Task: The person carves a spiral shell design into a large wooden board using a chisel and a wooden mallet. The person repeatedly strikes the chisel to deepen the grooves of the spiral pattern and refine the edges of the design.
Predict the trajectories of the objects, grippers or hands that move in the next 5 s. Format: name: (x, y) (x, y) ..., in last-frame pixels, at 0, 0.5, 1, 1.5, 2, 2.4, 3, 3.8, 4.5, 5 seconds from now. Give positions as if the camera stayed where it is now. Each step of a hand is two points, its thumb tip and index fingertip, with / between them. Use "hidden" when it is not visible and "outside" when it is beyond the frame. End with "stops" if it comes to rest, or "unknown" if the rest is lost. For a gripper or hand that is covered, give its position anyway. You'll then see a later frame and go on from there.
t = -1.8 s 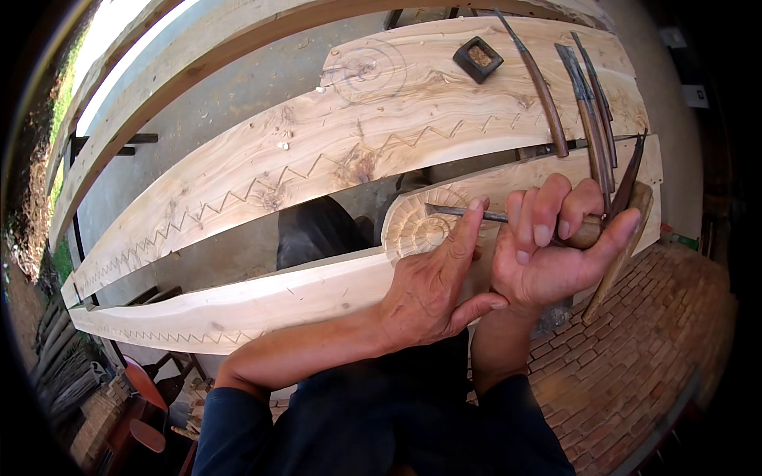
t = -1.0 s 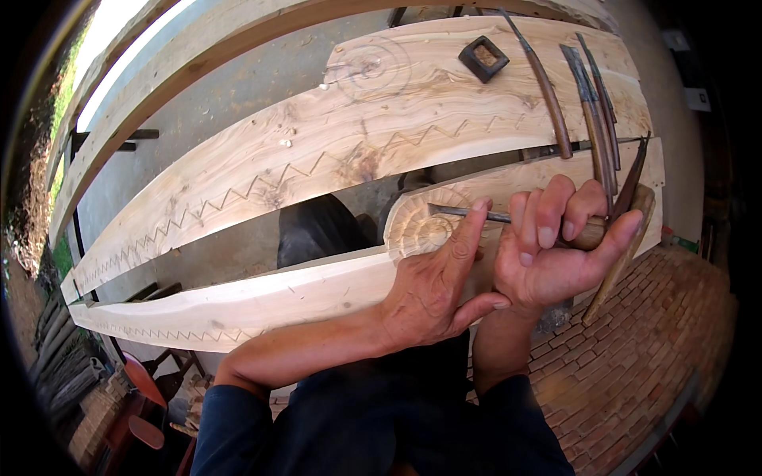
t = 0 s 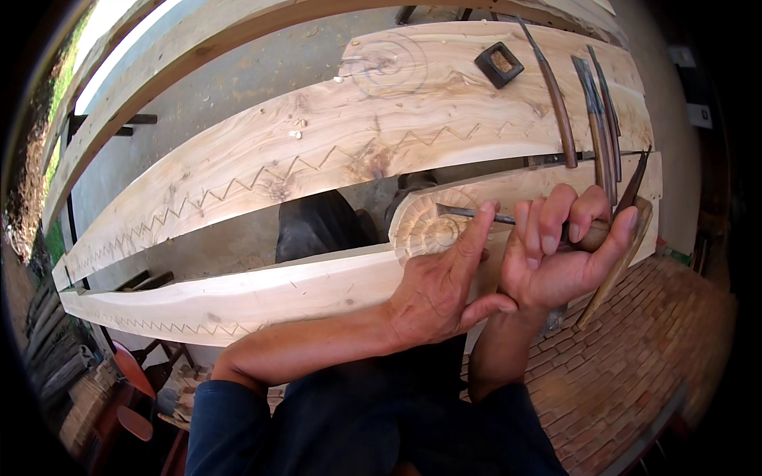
wood-handled carving chisel with flared tip: (510, 219) (510, 217) (504, 226) (514, 223) (503, 218) (496, 212) (500, 212) (501, 213) (497, 217) (604, 98)
left hand: (508, 314)/(484, 203) (514, 318)/(483, 201) (507, 331)/(481, 208) (509, 320)/(486, 206) (508, 311)/(475, 201) (508, 304)/(470, 196) (510, 303)/(473, 196) (510, 300)/(472, 196) (509, 305)/(475, 204) (498, 330)/(523, 272)
right hand: (638, 212)/(581, 236) (630, 196)/(582, 227) (629, 222)/(574, 244) (647, 205)/(590, 239) (636, 200)/(576, 235) (631, 178)/(572, 220) (634, 178)/(575, 220) (631, 182)/(574, 219) (636, 198)/(578, 231) unknown

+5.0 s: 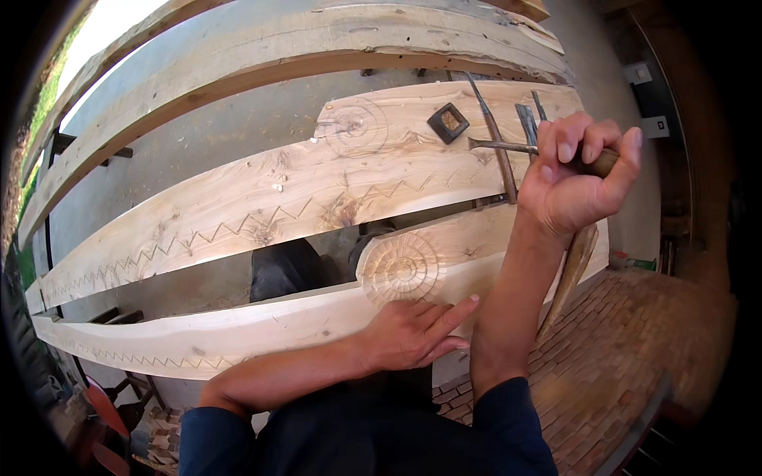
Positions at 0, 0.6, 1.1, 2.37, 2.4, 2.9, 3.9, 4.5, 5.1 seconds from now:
wood-handled carving chisel with flared tip: (531, 149) (492, 141) (429, 232) (421, 236) (421, 236) (421, 234) (423, 236) (378, 332) (369, 321)
left hand: (459, 349)/(474, 296) (450, 343)/(462, 306) (394, 249)/(395, 238) (389, 249)/(394, 240) (389, 249)/(394, 240) (390, 248)/(394, 239) (388, 243)/(392, 234) (374, 311)/(395, 295) (363, 308)/(384, 284)
right hand: (642, 133)/(596, 158) (610, 104)/(551, 134) (547, 154)/(478, 201) (528, 149)/(471, 202) (528, 149)/(471, 202) (519, 141)/(470, 198) (508, 145)/(468, 200) (338, 439)/(359, 399) (318, 413)/(353, 384)

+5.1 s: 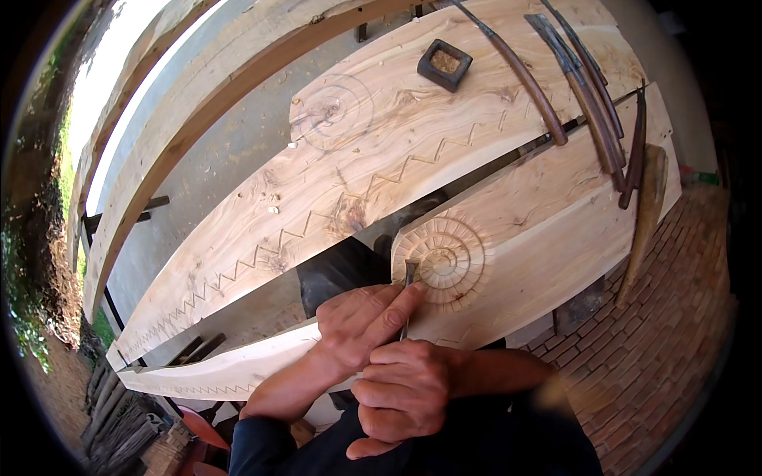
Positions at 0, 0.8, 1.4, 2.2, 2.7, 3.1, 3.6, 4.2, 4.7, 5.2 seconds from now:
wood-handled carving chisel with flared tip: (404, 334) (403, 330) (402, 325) (394, 321) (393, 359) (413, 348) (410, 342) stops
left hand: (403, 313)/(418, 284) (403, 309)/(416, 283) (401, 311)/(417, 277) (400, 313)/(412, 279) (415, 331)/(427, 310) (421, 318)/(425, 299) (416, 314)/(420, 293) (412, 315)/(420, 292) (405, 322)/(419, 291) (414, 311)/(419, 292)
right hand: (349, 443)/(388, 408) (345, 444)/(386, 405) (344, 437)/(387, 403) (333, 421)/(377, 394) (321, 445)/(362, 419) (376, 468)/(402, 420) (380, 466)/(411, 416) (376, 462)/(408, 414) (364, 454)/(398, 410) (381, 458)/(400, 409)

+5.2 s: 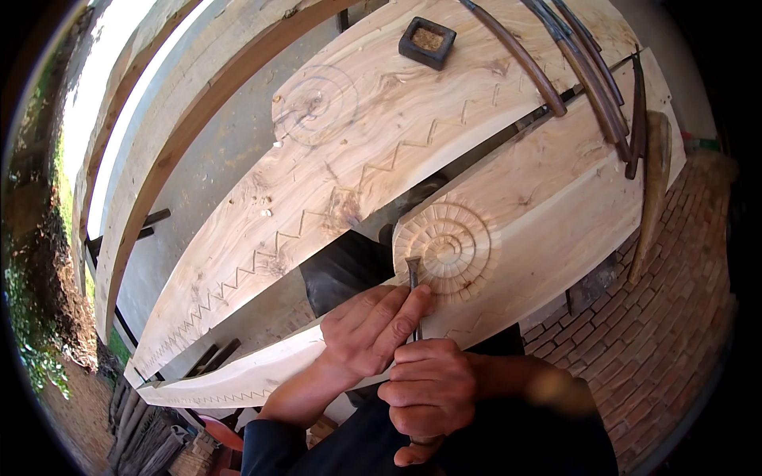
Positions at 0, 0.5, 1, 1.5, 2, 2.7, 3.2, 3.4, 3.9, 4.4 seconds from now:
wood-handled carving chisel with flared tip: (418, 333) (417, 334) (420, 333) (412, 332) (414, 351) (420, 342) (423, 338) (425, 337) (425, 338) (412, 361)
left hand: (421, 304)/(424, 284) (422, 305)/(426, 283) (421, 303)/(425, 283) (412, 306)/(424, 283) (422, 319)/(426, 302) (418, 315)/(426, 294) (422, 313)/(427, 290) (425, 310)/(429, 290) (417, 315)/(425, 290) (424, 330)/(427, 313)
right hand: (395, 460)/(414, 407) (393, 462)/(411, 406) (400, 460)/(418, 407) (381, 438)/(407, 403) (377, 460)/(410, 418) (393, 460)/(421, 414) (412, 467)/(435, 415) (419, 461)/(436, 417) (421, 461)/(436, 411) (370, 462)/(411, 427)

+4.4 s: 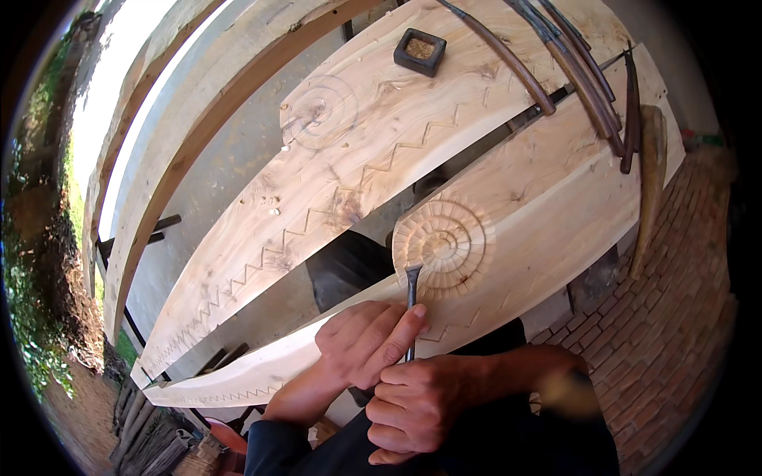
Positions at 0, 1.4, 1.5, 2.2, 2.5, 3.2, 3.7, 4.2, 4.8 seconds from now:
wood-handled carving chisel with flared tip: (410, 352) (446, 195) (446, 196) (445, 203) (444, 201) (446, 193) (434, 197) (452, 185) (441, 193)
left hand: (422, 323)/(423, 304) (409, 244)/(416, 224) (409, 244)/(417, 225) (408, 243)/(418, 226) (414, 245)/(419, 226) (417, 241)/(421, 222) (412, 243)/(414, 227) stops
right hand: (367, 453)/(409, 419) (471, 59)/(461, 212) (470, 54)/(463, 211) (471, 48)/(463, 222) (461, 47)/(457, 211) (480, 49)/(457, 210) (432, 40)/(440, 208) (479, 35)/(474, 185) (444, 44)/(447, 205)

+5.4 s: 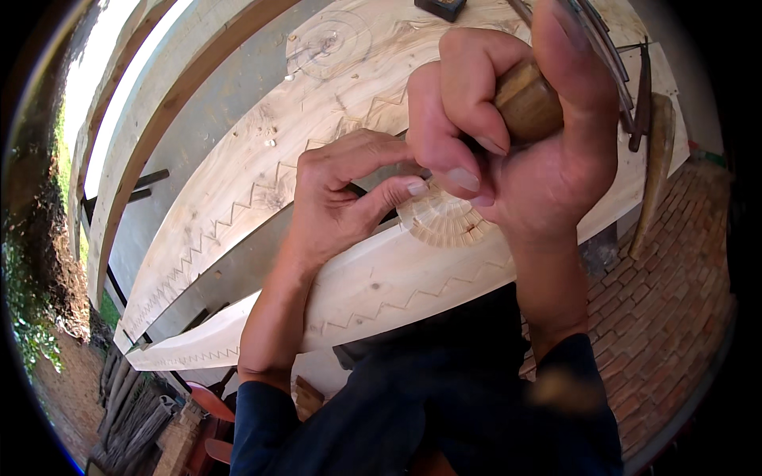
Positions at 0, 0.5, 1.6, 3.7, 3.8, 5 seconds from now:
wood-handled carving chisel with flared tip: (491, 140) (463, 316) (485, 299) (567, 286) (576, 270) (527, 102)
left hand: (422, 192)/(420, 162) (432, 279)/(448, 258) (462, 270)/(464, 247) (508, 282)/(522, 265) (513, 279)/(524, 257) (499, 162)/(500, 145)
right hand: (578, 1)/(500, 149) (477, 458)/(473, 395) (565, 424)/(505, 384) (656, 330)/(589, 275) (671, 302)/(593, 240) outside/(533, 63)

